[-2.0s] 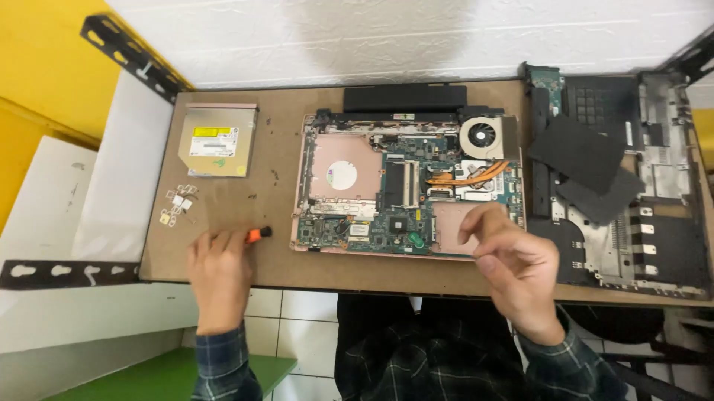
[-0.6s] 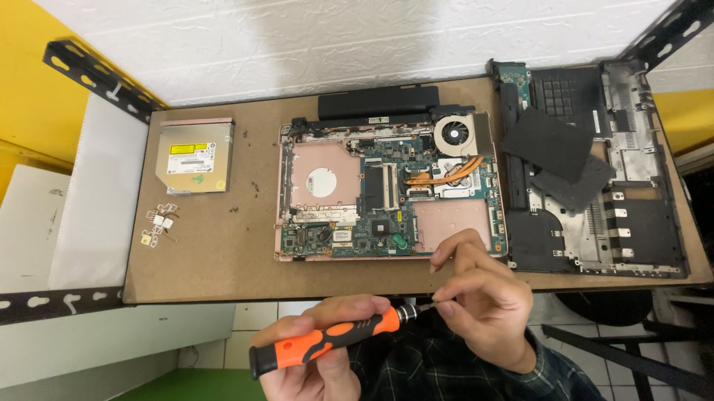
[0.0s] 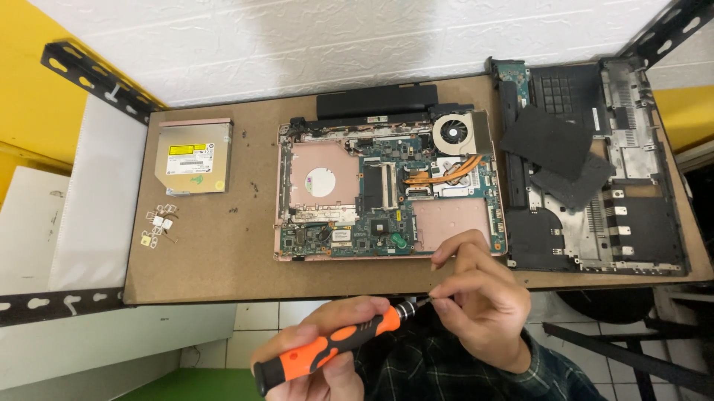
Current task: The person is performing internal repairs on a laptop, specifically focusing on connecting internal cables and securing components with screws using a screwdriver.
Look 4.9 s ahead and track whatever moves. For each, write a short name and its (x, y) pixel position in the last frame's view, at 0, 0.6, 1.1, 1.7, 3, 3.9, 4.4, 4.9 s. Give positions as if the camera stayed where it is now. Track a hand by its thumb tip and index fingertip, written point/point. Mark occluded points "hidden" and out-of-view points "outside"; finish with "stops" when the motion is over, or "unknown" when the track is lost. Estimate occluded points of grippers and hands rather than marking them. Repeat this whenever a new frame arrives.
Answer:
orange and black screwdriver: (340, 340) (338, 214) (377, 167) (377, 167) (400, 176) (394, 173) (399, 165) (399, 172)
left hand: (331, 352)/(309, 332) (343, 219)/(328, 205) (387, 168)/(372, 160) (385, 170)/(372, 154) (407, 183)/(401, 164) (398, 181)/(401, 158) (412, 175)/(407, 162) (416, 183)/(413, 162)
right hand: (434, 298)/(432, 294) (482, 214)/(472, 203) (430, 202)/(426, 190) (430, 201)/(426, 190) (421, 205)/(415, 199) (421, 204)/(415, 199) (427, 203)/(419, 191) (390, 155)/(380, 153)

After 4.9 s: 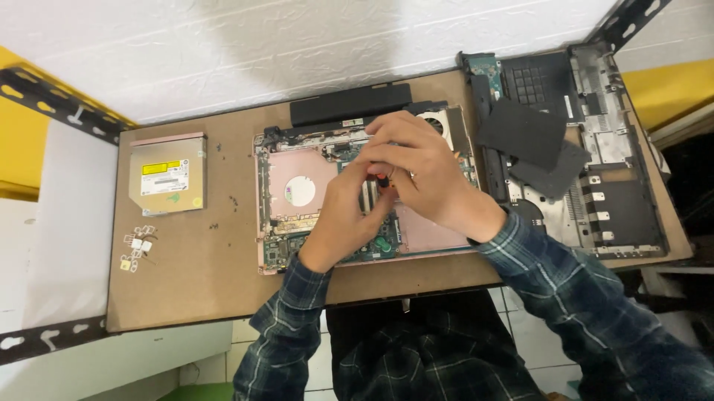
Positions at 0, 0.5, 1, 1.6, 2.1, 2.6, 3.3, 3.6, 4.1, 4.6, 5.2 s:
left hand: (397, 188)/(392, 167) (403, 192)/(383, 166) (393, 187)/(382, 182) (394, 185)/(394, 180) (405, 196)/(385, 176) (398, 185)/(384, 179) (391, 190)/(386, 186) (387, 189)/(380, 185) (395, 187)/(386, 181) (400, 187)/(386, 178) (399, 186)/(387, 172)
right hand: (366, 163)/(357, 161) (367, 181)/(366, 159) (362, 187)/(363, 159) (369, 176)/(357, 161) (375, 171)/(364, 161) (372, 177)/(368, 164) (372, 175)/(357, 168) (360, 193)/(357, 168) (370, 189)/(372, 167) (369, 195)/(369, 180) (370, 186)/(373, 170)

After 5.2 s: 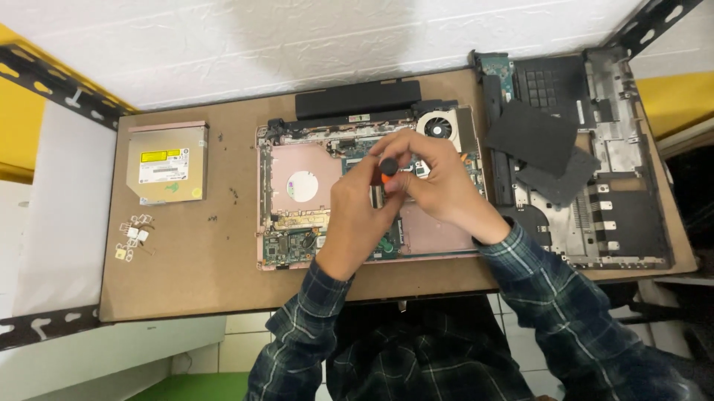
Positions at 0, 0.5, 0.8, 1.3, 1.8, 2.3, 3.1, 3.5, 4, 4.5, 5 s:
orange and black screwdriver: (387, 174) (389, 173) (395, 174) (393, 174) (389, 173) (391, 176) (215, 239) (218, 249) (353, 283) (372, 287) (324, 263)
left hand: (406, 186)/(394, 171) (400, 186)/(400, 183) (397, 189)/(399, 186) (401, 186)/(394, 184) (403, 186)/(393, 178) (395, 182)/(403, 172) (226, 241)/(218, 254) (250, 248)/(254, 243) (389, 288)/(393, 294) (412, 283)/(415, 286) (360, 267)/(349, 242)
right hand: (377, 186)/(381, 169) (378, 184)/(372, 171) (376, 198)/(381, 174) (380, 191)/(374, 176) (383, 182)/(375, 172) (374, 193)/(376, 159) (469, 206)/(466, 191) (447, 231)/(442, 231) (401, 298)/(397, 285) (424, 278)/(421, 285) (451, 260)/(450, 260)

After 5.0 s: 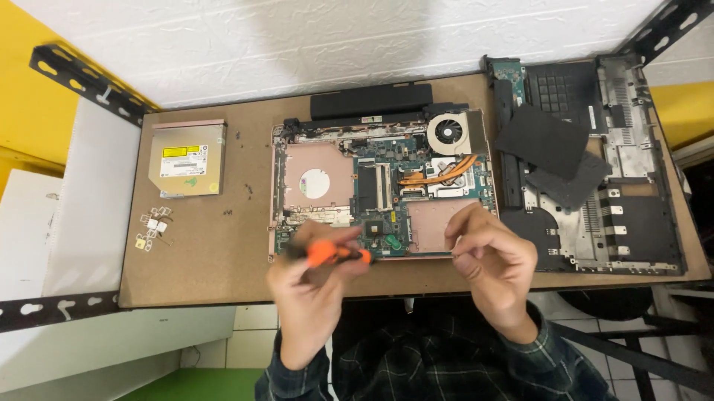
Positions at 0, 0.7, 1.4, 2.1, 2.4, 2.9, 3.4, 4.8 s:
orange and black screwdriver: (332, 254) (375, 303) (373, 288) (389, 157) (391, 158) (396, 160) (397, 163) (421, 172)
left hand: (367, 260)/(357, 235) (414, 305)/(395, 280) (410, 283)/(387, 271) (410, 156)/(399, 158) (413, 161)/(398, 156) (416, 165)/(399, 162) (418, 166)/(399, 164) (428, 191)/(437, 175)
right hand: (455, 256)/(454, 256) (451, 265)/(448, 268) (444, 259)/(442, 257) (474, 204)/(477, 191) (464, 207)/(464, 196) (465, 206)/(465, 196) (458, 210)/(455, 196) (444, 184)/(437, 144)

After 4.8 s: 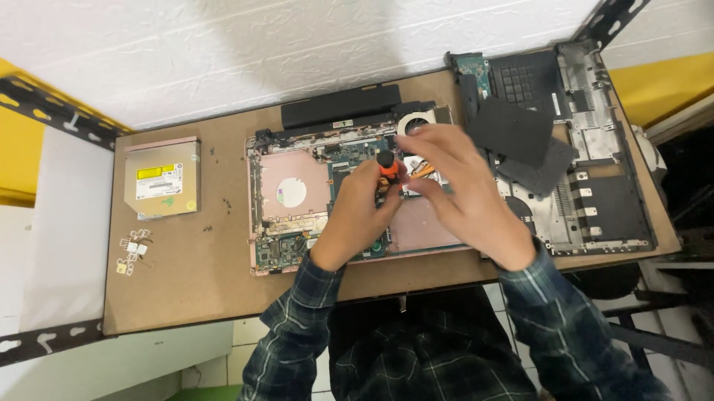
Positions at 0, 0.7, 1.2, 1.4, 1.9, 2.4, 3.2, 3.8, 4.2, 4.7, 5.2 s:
left hand: (398, 189)/(406, 173) (411, 188)/(396, 171) (402, 180)/(398, 173) (407, 186)/(401, 178) (403, 183)/(393, 171) (411, 185)/(394, 172) stops
right hand: (409, 181)/(396, 143) (383, 170)/(389, 147) (376, 187)/(378, 151) (384, 166)/(377, 155) (374, 186)/(378, 163) (386, 172)/(382, 150) (384, 177)/(384, 160) (383, 181)/(373, 164) (385, 185)/(385, 151) (385, 181)/(377, 147) (386, 178)/(372, 155)

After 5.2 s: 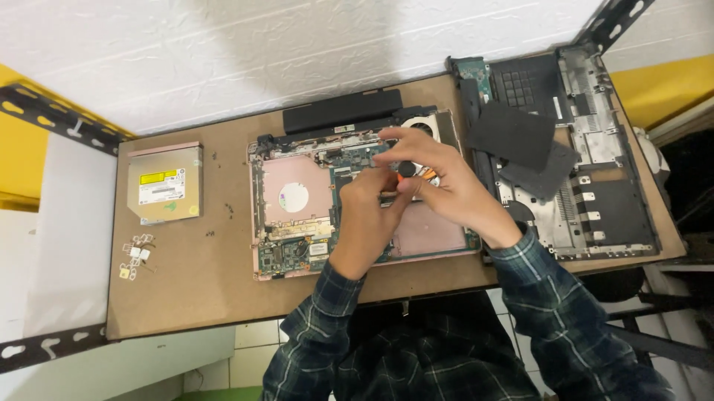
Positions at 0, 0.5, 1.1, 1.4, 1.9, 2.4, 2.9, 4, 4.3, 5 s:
orange and black screwdriver: (404, 175) (399, 180) (397, 173) (389, 177) (396, 174) (397, 172) (395, 171) (177, 261) (193, 263) (183, 255)
left hand: (415, 187)/(402, 185) (414, 195)/(404, 181) (411, 190)/(402, 183) (406, 189)/(402, 187) (408, 190)/(403, 183) (418, 198)/(403, 180) (404, 187)/(407, 178) (190, 259)/(187, 252) (204, 269)/(195, 266) (201, 251)/(191, 244)
right hand: (390, 186)/(376, 163) (396, 182)/(382, 177) (389, 182)/(385, 167) (387, 176)/(372, 170) (388, 180)/(392, 162) (388, 183)/(381, 164) (387, 190)/(395, 155) (406, 199)/(397, 186) (394, 204)/(389, 179) (408, 186)/(405, 175)

